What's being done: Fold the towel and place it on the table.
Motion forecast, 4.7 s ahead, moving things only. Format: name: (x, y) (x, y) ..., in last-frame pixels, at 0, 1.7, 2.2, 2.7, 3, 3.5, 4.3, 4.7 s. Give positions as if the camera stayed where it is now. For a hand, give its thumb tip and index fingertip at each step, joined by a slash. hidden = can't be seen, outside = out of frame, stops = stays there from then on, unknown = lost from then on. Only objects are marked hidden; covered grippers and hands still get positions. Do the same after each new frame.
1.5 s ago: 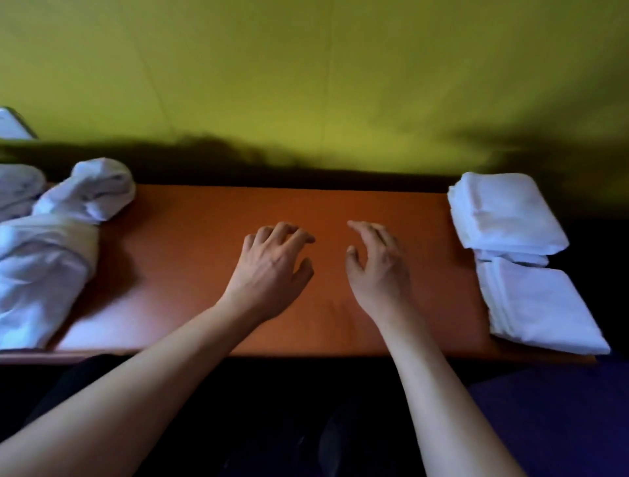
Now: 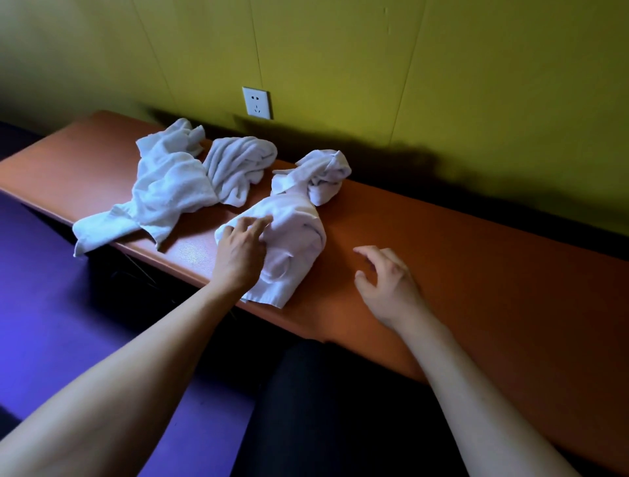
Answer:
white towel with embossed lettering: (280, 244) outside outside outside (539, 338) (494, 303) (503, 308) (528, 312)
left hand: (260, 246)/(267, 220) (349, 183)/(359, 169) unknown

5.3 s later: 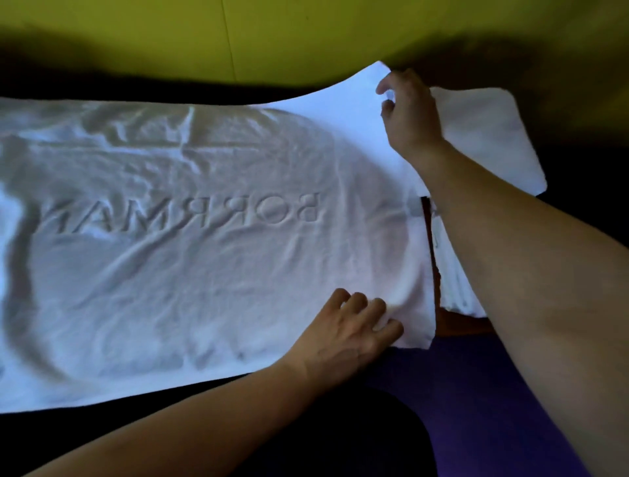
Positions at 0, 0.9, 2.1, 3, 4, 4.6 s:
white towel with embossed lettering: (197, 231) (207, 238) (19, 275) (58, 280) outside (50, 261)
left hand: (376, 328)/(382, 323) (303, 285)/(303, 316) outside outside outside outside
right hand: (397, 106)/(386, 88) outside/(421, 7) outside (195, 371)/(226, 360) (182, 402)/(191, 368) (207, 150)/(216, 160)

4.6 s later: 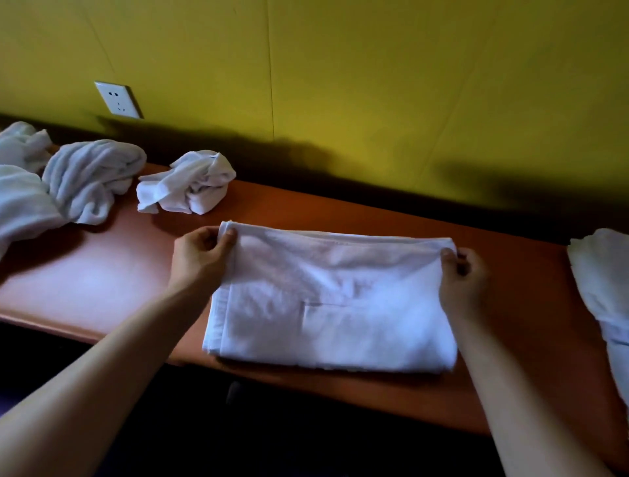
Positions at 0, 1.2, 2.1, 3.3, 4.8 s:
white towel with embossed lettering: (332, 300) (344, 292) (355, 326) (348, 329) (611, 422)
left hand: (233, 224)/(236, 235) (314, 302)/(324, 277) (315, 418)/(321, 384) (288, 319)/(278, 283) (511, 367)/(488, 333)
right hand: (447, 249)/(444, 256) (381, 284)/(384, 259) (381, 374)/(402, 344) (402, 296)/(414, 293) outside

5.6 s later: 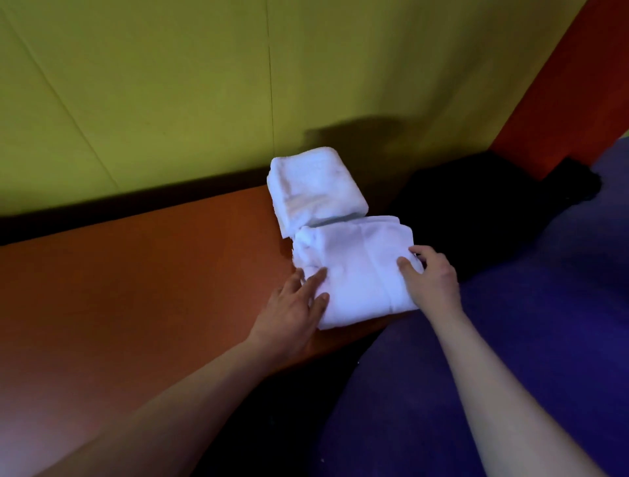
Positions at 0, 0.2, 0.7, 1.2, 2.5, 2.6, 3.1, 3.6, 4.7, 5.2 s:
white towel with embossed lettering: (356, 270) (356, 272) (349, 258) stops
left hand: (326, 295)/(326, 271) (323, 297)/(320, 272) (301, 317)/(303, 283) (75, 414)/(90, 370) outside outside outside outside unknown
right hand: (398, 262)/(407, 253) (399, 261)/(406, 253) (371, 283)/(373, 265) (169, 347)/(162, 319) outside outside outside outside (72, 284)/(91, 310) (60, 154)/(41, 157)

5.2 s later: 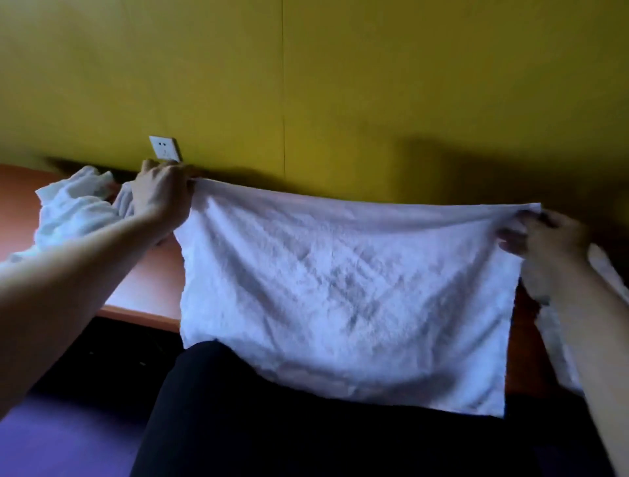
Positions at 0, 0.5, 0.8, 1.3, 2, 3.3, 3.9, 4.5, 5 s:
small plain white towel: (346, 295) (328, 293) (333, 292) (334, 291) (329, 288) (375, 296) (347, 286) (311, 284) (303, 291)
right hand: (523, 212)/(520, 212) (458, 233)/(458, 233) (454, 240)/(459, 238) (439, 256)/(439, 253) (450, 256)/(450, 244) (494, 261)/(493, 270) (442, 202)/(441, 211) (330, 191)/(326, 197) (330, 228)/(325, 227)

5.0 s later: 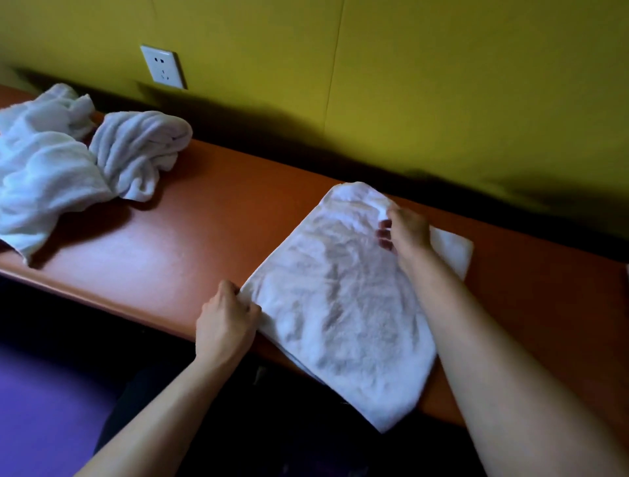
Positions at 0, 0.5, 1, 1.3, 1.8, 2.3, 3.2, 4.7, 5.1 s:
small plain white towel: (344, 300) (359, 298) (368, 331) (391, 378) (392, 348) (376, 294) (378, 299) (357, 312) (491, 357)
left hand: (250, 303)/(237, 299) (258, 316)/(245, 318) (259, 376)/(247, 355) (286, 428)/(282, 404) (280, 339)/(282, 342) (303, 228)/(293, 238) (326, 316)/(321, 285) (321, 315)/(307, 309) (466, 361)/(437, 357)
right hand: (390, 214)/(384, 211) (428, 399)/(434, 417) (456, 430)/(465, 429) (518, 458)/(523, 463) (531, 387)/(538, 381) (469, 252)/(467, 261) (448, 320)/(447, 318) (381, 306)/(389, 309) (525, 352)/(527, 348)

